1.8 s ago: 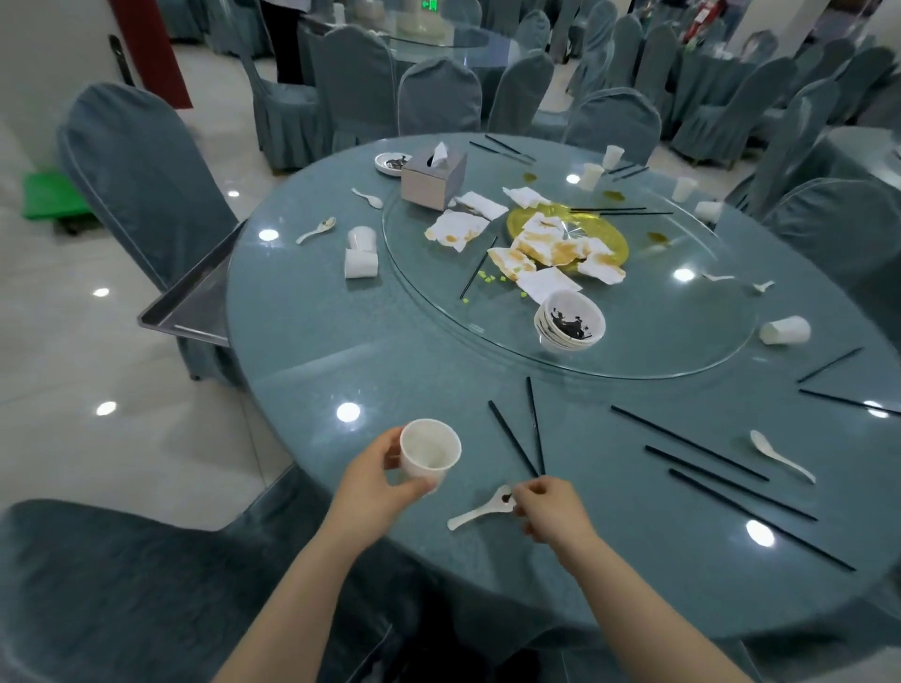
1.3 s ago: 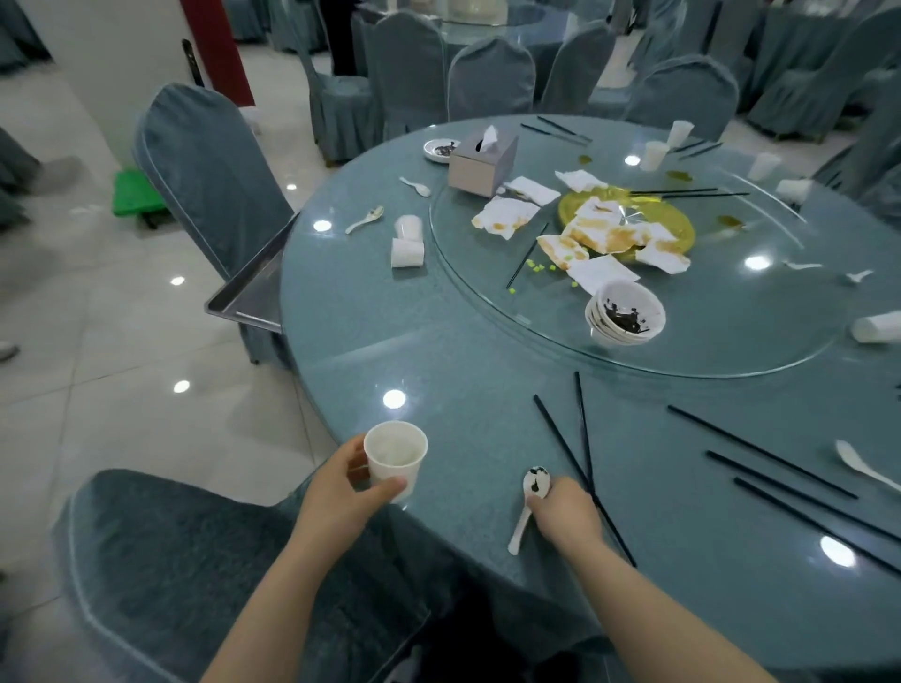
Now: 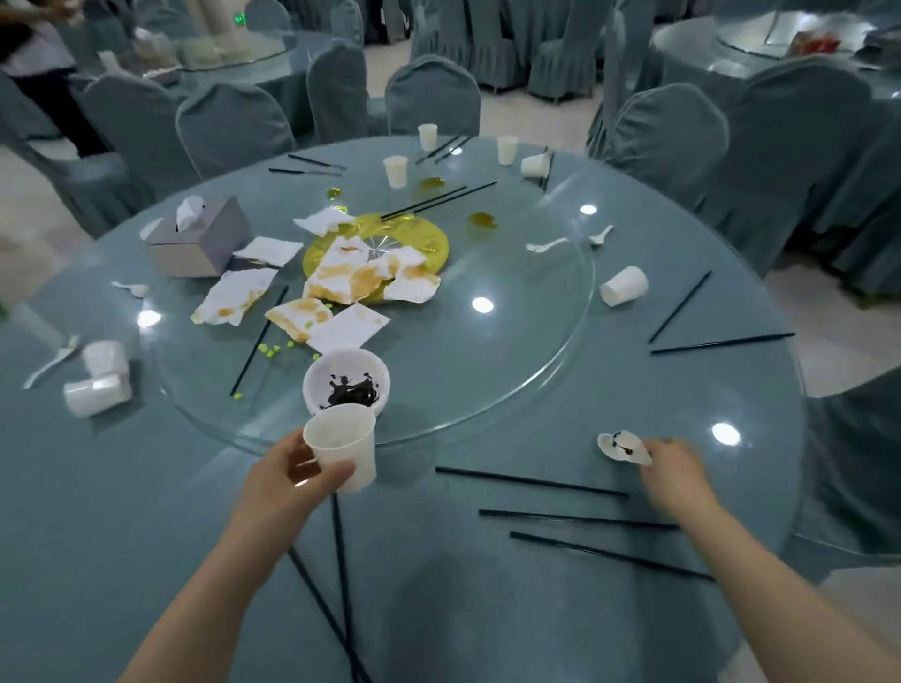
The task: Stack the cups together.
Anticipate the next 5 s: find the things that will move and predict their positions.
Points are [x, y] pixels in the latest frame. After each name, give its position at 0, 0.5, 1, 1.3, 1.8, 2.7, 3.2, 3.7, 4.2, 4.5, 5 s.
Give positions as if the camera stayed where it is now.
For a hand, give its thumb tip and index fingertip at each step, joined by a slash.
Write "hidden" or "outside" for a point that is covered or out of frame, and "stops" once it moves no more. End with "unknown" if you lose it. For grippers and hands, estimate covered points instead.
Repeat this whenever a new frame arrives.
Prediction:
white paper cup: [342, 446] [338, 442] [311, 528] outside hidden hidden outside outside outside outside outside
white ceramic soup spoon: [625, 448] [621, 458] [712, 548] outside hidden hidden hidden outside outside outside outside
left hand: [351, 471]/[340, 434] [350, 467]/[335, 433] [317, 557]/[306, 506] outside/[260, 660] unknown
right hand: [661, 469]/[641, 465] [637, 477]/[635, 487] [716, 554]/[727, 604] outside unknown

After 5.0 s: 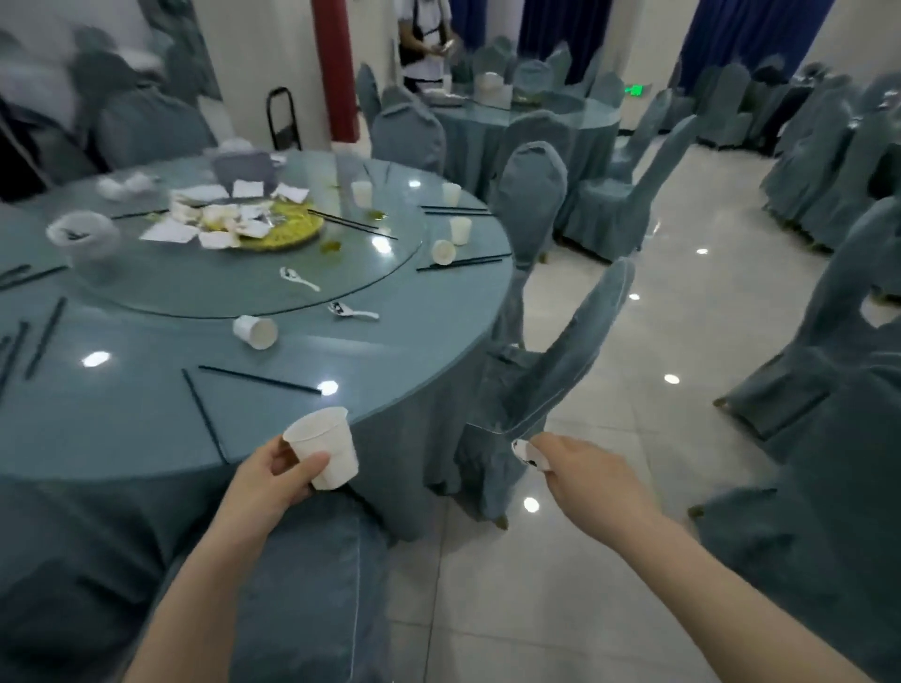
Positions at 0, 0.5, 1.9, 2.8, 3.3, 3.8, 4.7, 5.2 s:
white paper cup: [324, 448] [202, 373] [176, 317] [322, 291] [341, 257] [345, 259] [277, 296] [230, 323]
white paper cup: [255, 331] [255, 331] [247, 309] [330, 287] [343, 256] [345, 260] [279, 295] [230, 323]
white paper cup: [443, 252] [443, 252] [443, 252] [443, 252] [443, 252] [430, 245] [283, 286] [228, 313]
white ceramic soup spoon: [531, 455] [413, 339] [250, 281] [386, 261] [445, 244] [442, 231] [317, 248] [293, 262]
left hand: [324, 454]/[317, 431] [208, 377]/[190, 368] [197, 323]/[162, 315] [340, 307]/[320, 275] [352, 271]/[336, 245] [355, 269]/[339, 251] [291, 306]/[270, 287] [246, 332]/[219, 312]
right hand: [558, 461]/[538, 451] [424, 342]/[419, 340] [254, 292]/[267, 285] [380, 269]/[391, 277] [443, 253]/[445, 252] [442, 240]/[442, 241] [317, 257]/[323, 259] [309, 268]/[307, 272]

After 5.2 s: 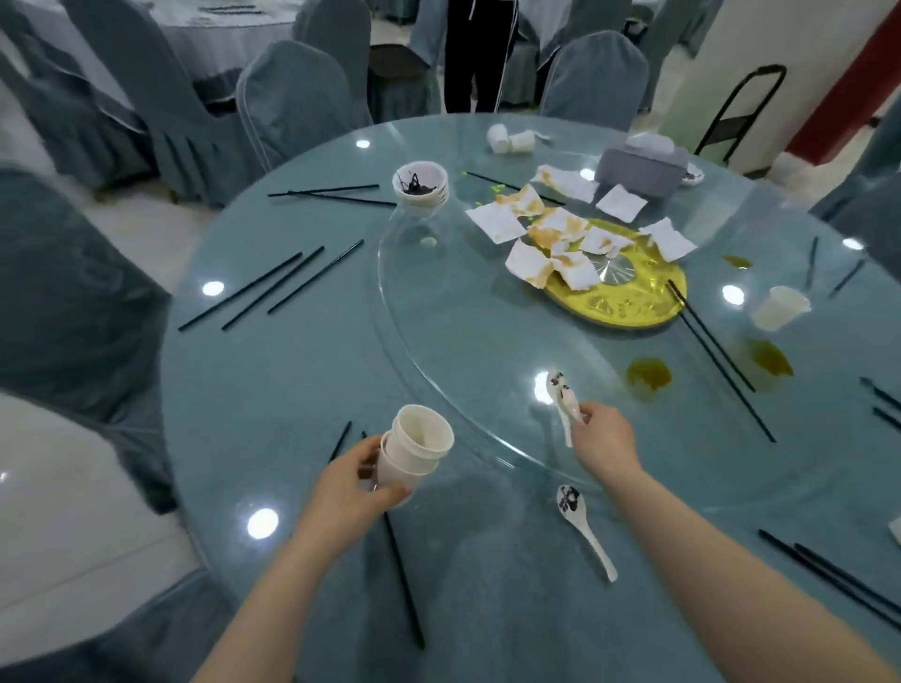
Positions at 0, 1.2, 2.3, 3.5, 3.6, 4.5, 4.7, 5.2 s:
white paper cup: [400, 466] [364, 508] outside outside outside outside outside outside
white paper cup: [410, 451] [372, 482] [653, 652] outside outside outside outside outside
white paper cup: [420, 435] [377, 460] [661, 615] outside outside outside outside outside
white ceramic soup spoon: [569, 401] [574, 505] outside outside outside outside outside outside
white ceramic soup spoon: [584, 528] [569, 509] hidden hidden hidden hidden hidden hidden
left hand: [406, 495]/[400, 442] [373, 523]/[364, 475] outside/[636, 649] outside outside outside outside outside
right hand: [584, 426]/[573, 433] [586, 552]/[593, 526] outside outside outside outside outside outside

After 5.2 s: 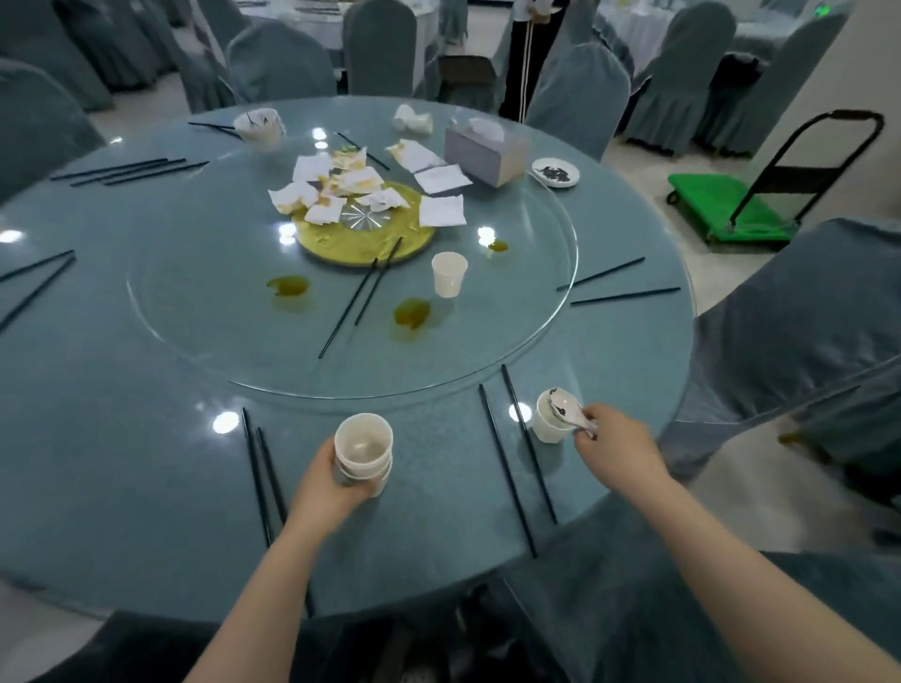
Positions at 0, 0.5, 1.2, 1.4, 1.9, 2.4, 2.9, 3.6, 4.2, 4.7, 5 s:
white paper cup: [363, 470] [392, 467] [428, 393] [405, 379] [365, 325] [339, 308] [353, 314] [482, 415] outside outside outside
white paper cup: [363, 459] [390, 454] hidden hidden hidden hidden hidden hidden hidden hidden hidden
white paper cup: [363, 442] [386, 434] [446, 375] [420, 365] [378, 310] [349, 294] [364, 296] hidden hidden hidden hidden
white paper cup: [369, 484] [397, 489] [410, 409] [391, 393] [354, 348] [326, 337] [340, 340] [462, 423] [858, 612] outside outside
white paper cup: [553, 417] [556, 415] [469, 354] [439, 353] [393, 301] [357, 290] [373, 290] [515, 397] hidden hidden hidden
white paper cup: [449, 273] [449, 273] [449, 273] [449, 273] [449, 273] [459, 275] [454, 274] [537, 386] outside outside outside
white ceramic soup spoon: [570, 411] [556, 412] [505, 345] [478, 349] [482, 295] [460, 283] [479, 263] [572, 387] outside outside outside
left hand: [385, 487]/[365, 440] [413, 479]/[385, 438] [450, 423]/[436, 389] [430, 405]/[415, 372] [386, 344]/[371, 321] [356, 322]/[339, 303] [371, 330]/[351, 311] [499, 450]/[488, 400] outside outside outside
right hand: [581, 429]/[579, 424] [565, 427]/[573, 430] [492, 370]/[492, 381] [483, 377]/[460, 356] [487, 314]/[481, 317] [464, 293]/[461, 285] [474, 280]/[467, 282] [561, 415]/[550, 415] outside outside outside

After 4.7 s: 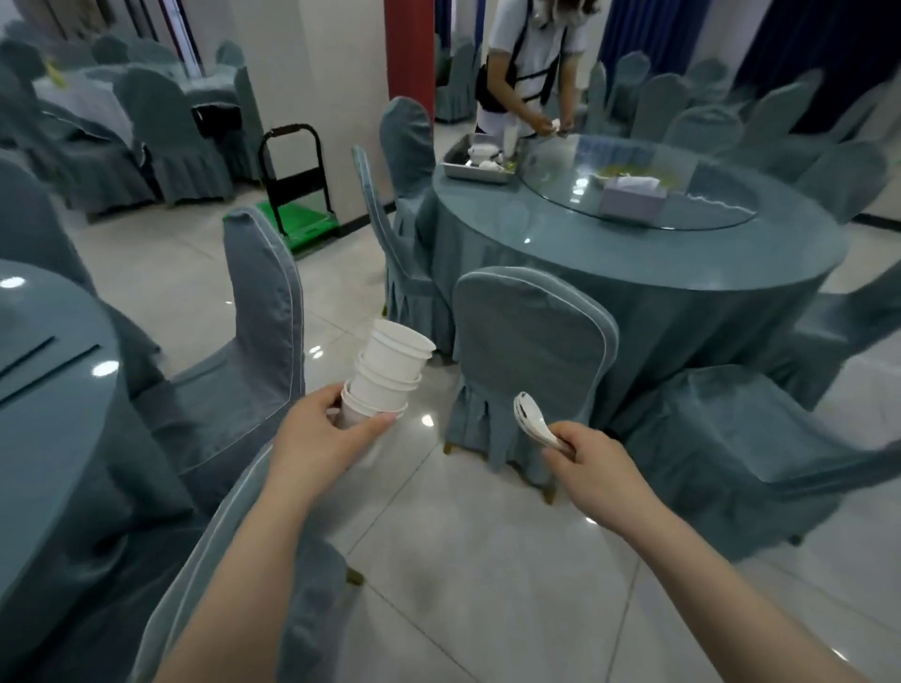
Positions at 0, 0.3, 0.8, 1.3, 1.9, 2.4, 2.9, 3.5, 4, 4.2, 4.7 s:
white paper cup: [369, 408] [391, 333] [344, 231] [242, 177] [171, 161] [94, 156] [10, 168] outside outside outside outside
white paper cup: [359, 434] [386, 348] [344, 245] [250, 190] [182, 172] [110, 164] [32, 174] outside outside outside outside
white paper cup: [397, 351] [408, 288] [352, 195] [230, 146] [150, 138] [55, 135] outside outside outside outside outside
white ceramic soup spoon: [536, 424] [501, 349] [423, 234] [312, 177] [223, 146] [134, 135] [23, 145] outside outside outside outside
left hand: [394, 414]/[374, 391] [406, 336]/[392, 318] [355, 233]/[341, 217] [249, 181]/[236, 166] [176, 158]/[161, 157] [94, 151]/[77, 151] [15, 168]/outside outside outside outside outside
right hand: [548, 449]/[549, 462] [513, 360]/[504, 360] [441, 228]/[431, 229] [324, 175]/[314, 174] [235, 150]/[226, 150] [147, 140]/[140, 142] [39, 154]/[36, 152] outside outside outside outside

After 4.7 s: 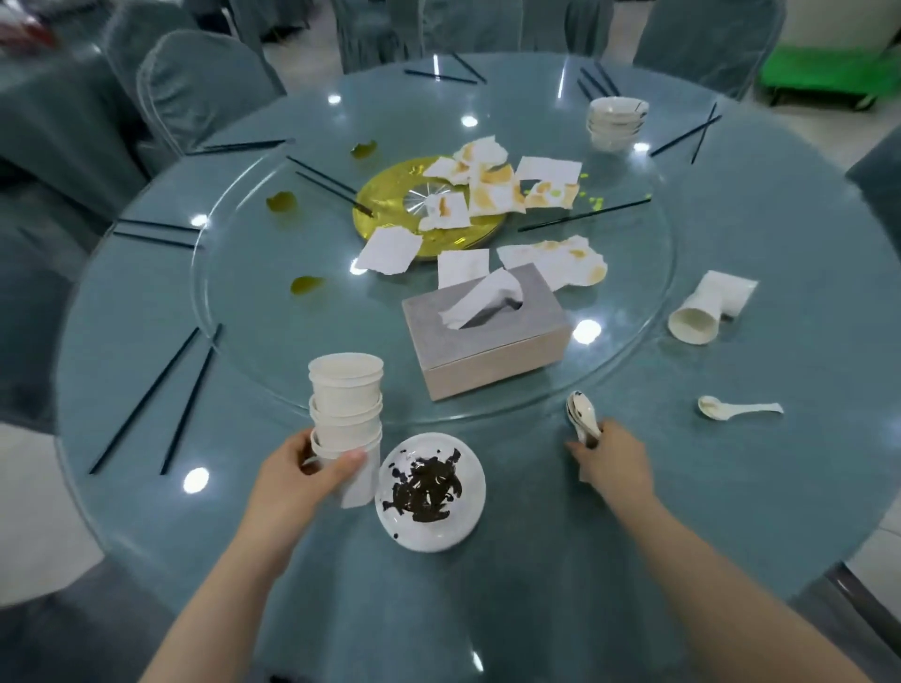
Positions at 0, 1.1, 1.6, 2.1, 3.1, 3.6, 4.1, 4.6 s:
white paper cup: [346, 441] [425, 435] [450, 426] [494, 421] [342, 416] [348, 396] [471, 320] [516, 268]
white paper cup: [353, 480] [427, 474] [452, 464] [496, 459] [347, 453] [349, 434] [472, 355] [520, 297]
white paper cup: [346, 380] [427, 374] [456, 366] [501, 366] [341, 357] [355, 341] [479, 263] [520, 216]
white ceramic soup spoon: [584, 417] [611, 445] [652, 434] [716, 405] [540, 457] [523, 484] stops
left hand: [357, 455]/[345, 434] [435, 445]/[421, 420] [461, 435]/[448, 411] [504, 431]/[492, 409] [352, 425]/[347, 403] [353, 407]/[350, 388] [479, 331]/[471, 310] [529, 281]/[517, 260]
right hand: [573, 442]/[591, 448] [616, 465]/[622, 452] [682, 451]/[671, 445] [749, 427]/[730, 403] [549, 482]/[554, 468] [539, 480]/[558, 449] [660, 405]/[677, 384] [701, 326]/[717, 302]

